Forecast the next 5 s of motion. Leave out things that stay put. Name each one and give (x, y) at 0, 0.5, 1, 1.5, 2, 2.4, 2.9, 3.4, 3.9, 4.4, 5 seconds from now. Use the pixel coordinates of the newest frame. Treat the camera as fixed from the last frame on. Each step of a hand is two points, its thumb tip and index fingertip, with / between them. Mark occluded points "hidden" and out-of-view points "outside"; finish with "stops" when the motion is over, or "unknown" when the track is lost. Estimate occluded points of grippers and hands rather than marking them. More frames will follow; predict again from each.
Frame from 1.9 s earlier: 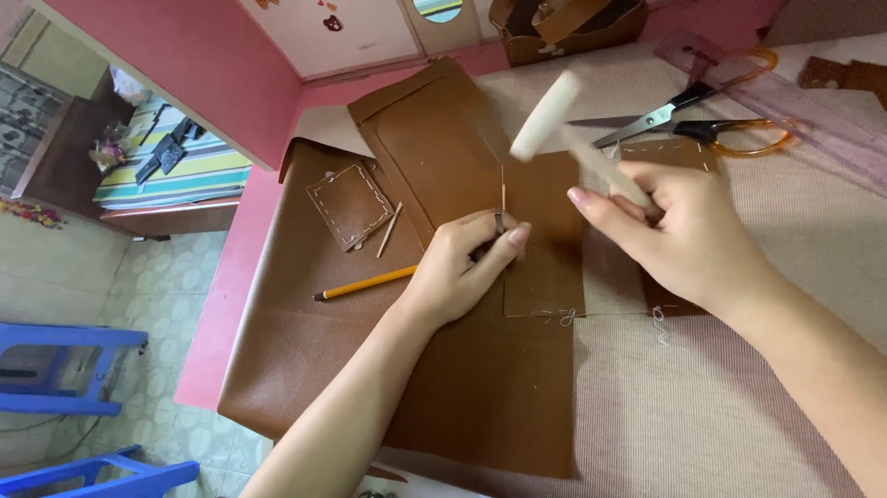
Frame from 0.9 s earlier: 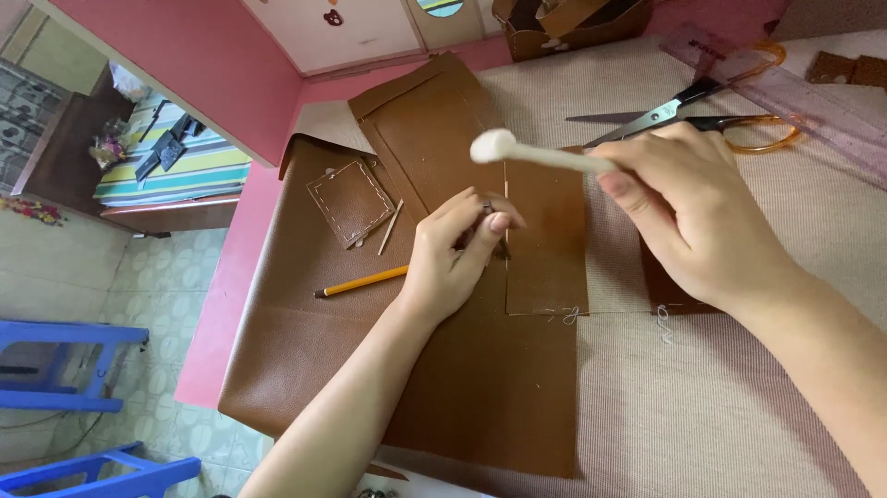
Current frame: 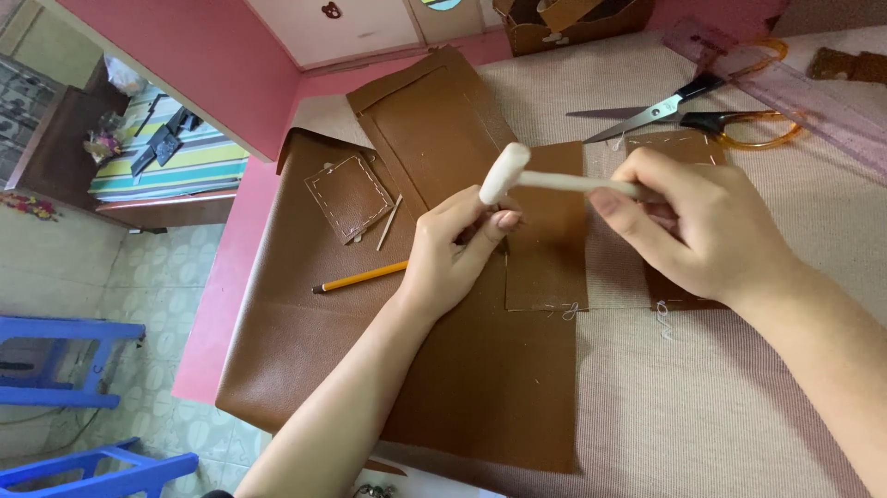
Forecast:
small white mallet: (568, 183) (588, 175) (583, 190) (586, 178) (594, 173) (581, 192) (582, 177) (574, 177) (566, 184) stops
left hand: (510, 215)/(505, 226) (512, 217)/(503, 236) (515, 221)/(502, 240) (517, 222)/(510, 242) (520, 221)/(515, 239) (521, 221)/(494, 248) (515, 221)/(501, 195) (519, 222)/(488, 181) (520, 222)/(485, 175) (521, 223)/(488, 174) (510, 219)/(464, 152)
right hand: (599, 202)/(629, 225) (620, 191)/(670, 220) (620, 201)/(666, 226) (620, 195)/(670, 224) (620, 196)/(666, 226) (610, 205)/(659, 229) (609, 192)/(651, 218) (600, 192)/(634, 225) (610, 191)/(618, 219) (606, 189)/(628, 224) (604, 197)/(620, 222)

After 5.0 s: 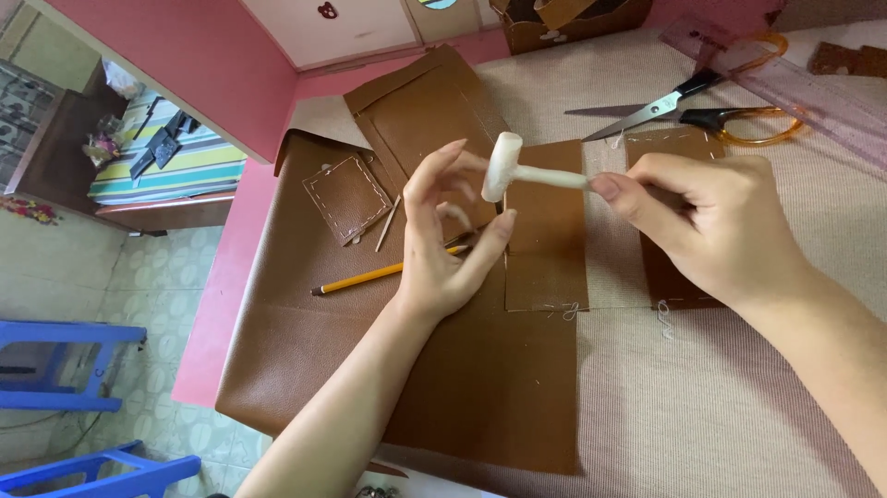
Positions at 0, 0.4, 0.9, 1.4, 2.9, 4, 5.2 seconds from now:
left hand: (508, 218)/(460, 152) (487, 211)/(480, 175) (491, 208)/(492, 191) (491, 207)/(500, 198) (492, 204)/(504, 201) stops

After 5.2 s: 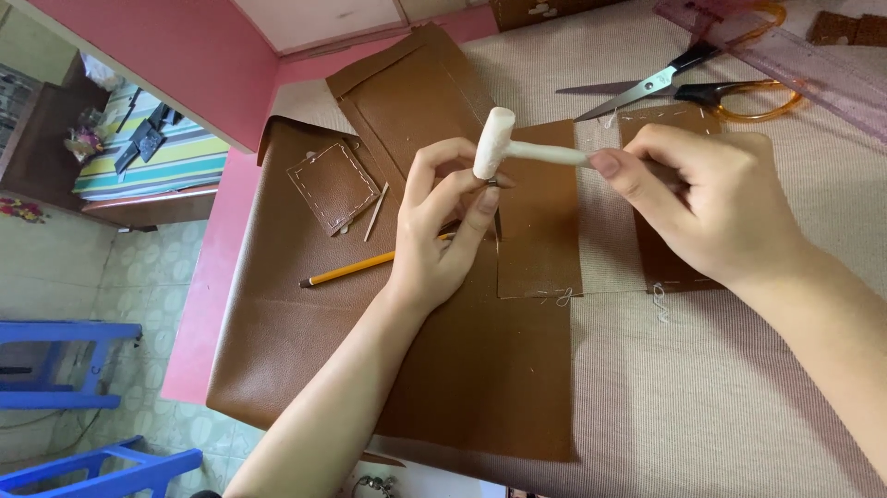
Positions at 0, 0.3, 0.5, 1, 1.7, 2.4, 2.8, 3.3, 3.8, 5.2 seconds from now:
small white mallet: (559, 155) (558, 154) (559, 154) (566, 145) (562, 154) (562, 157) (561, 159) (566, 156) (564, 158) (580, 155)
left hand: (487, 191)/(497, 185) (488, 191)/(494, 184) (488, 192)/(494, 187) (489, 191)/(496, 183) (489, 192)/(495, 188) (496, 195)/(501, 183) (499, 197)/(492, 204) (502, 198)/(490, 212) (501, 200)/(498, 209) (505, 202)/(505, 208)
right hand: (603, 163)/(627, 192) (601, 160)/(627, 192) (604, 160)/(628, 190) (611, 150)/(637, 184) (615, 157)/(631, 190) (612, 157)/(634, 195) (605, 162)/(628, 197) (609, 160)/(627, 191) (612, 158)/(635, 193) (634, 140)/(658, 201)

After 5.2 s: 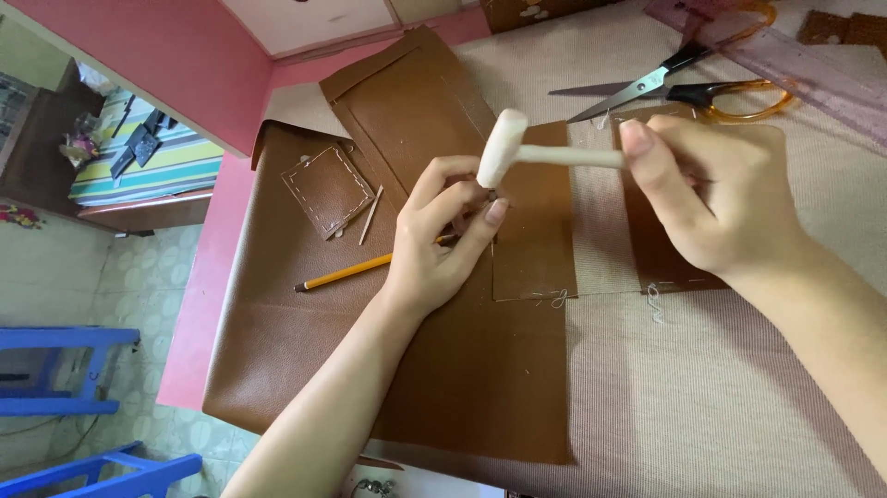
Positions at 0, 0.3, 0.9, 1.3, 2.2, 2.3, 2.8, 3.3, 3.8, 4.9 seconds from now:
right hand: (626, 141)/(651, 202) (636, 137)/(660, 203) (635, 133)/(651, 197) (629, 134)/(642, 198) (615, 149)/(626, 203) (618, 147)/(621, 200) (618, 146)/(632, 204) (634, 130)/(650, 195) (625, 134)/(645, 198) (612, 121)/(638, 197)

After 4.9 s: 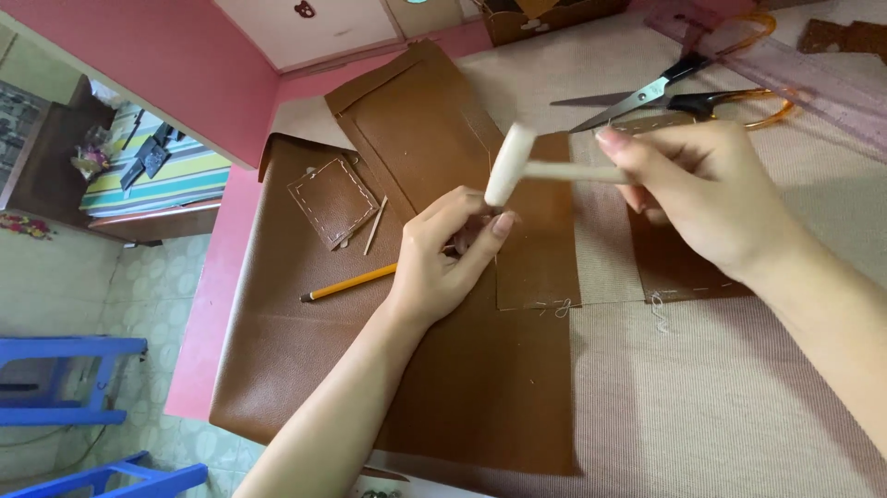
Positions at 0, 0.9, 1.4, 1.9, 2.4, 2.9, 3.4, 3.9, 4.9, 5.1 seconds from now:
small white mallet: (575, 172) (588, 149) (613, 122) (592, 147) (573, 169) (621, 118) (580, 173) (579, 172) (589, 159) (578, 165)
right hand: (610, 133)/(638, 208) (613, 130)/(641, 208) (624, 119)/(655, 199) (627, 111)/(648, 196) (617, 121)/(628, 188) (627, 113)/(640, 183) (628, 116)/(636, 181) (610, 128)/(637, 200) (617, 121)/(635, 187) (611, 123)/(629, 190)

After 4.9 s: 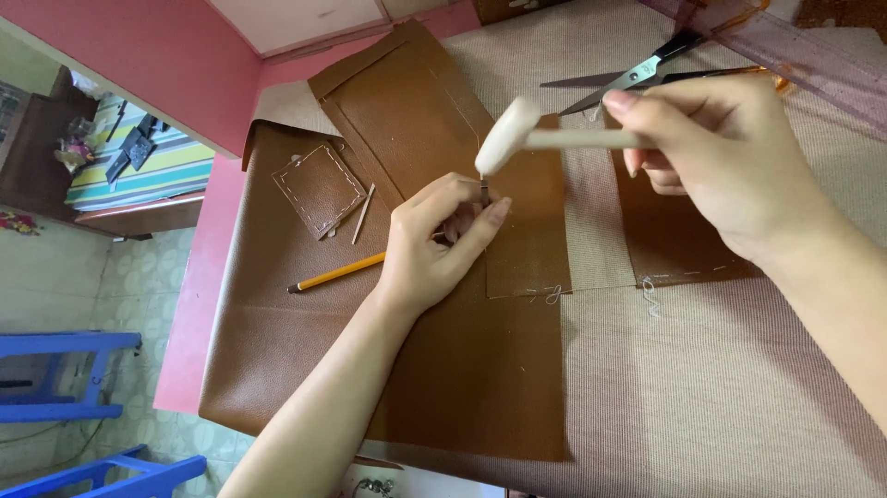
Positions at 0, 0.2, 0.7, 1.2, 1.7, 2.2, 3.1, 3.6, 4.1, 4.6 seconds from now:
small white mallet: (579, 138) (567, 145) (561, 148) (556, 105) (560, 86) (565, 80) (634, 44) (641, 44) (600, 64) (565, 118)
left hand: (502, 207)/(486, 220) (503, 206)/(485, 221) (498, 205)/(485, 215) (492, 202)/(498, 200) (494, 199)/(496, 194) (492, 199)/(494, 191) (480, 190)/(479, 187) (465, 184)/(476, 184) (467, 185)/(470, 179) (469, 186)/(472, 189)
right hand: (608, 98)/(627, 167) (601, 99)/(621, 170) (597, 105)/(618, 170) (596, 115)/(615, 160) (586, 128)/(612, 156) (593, 119)/(612, 157) (622, 95)/(623, 87) (618, 97)/(628, 98) (602, 108)/(587, 132) (578, 146)/(567, 130)

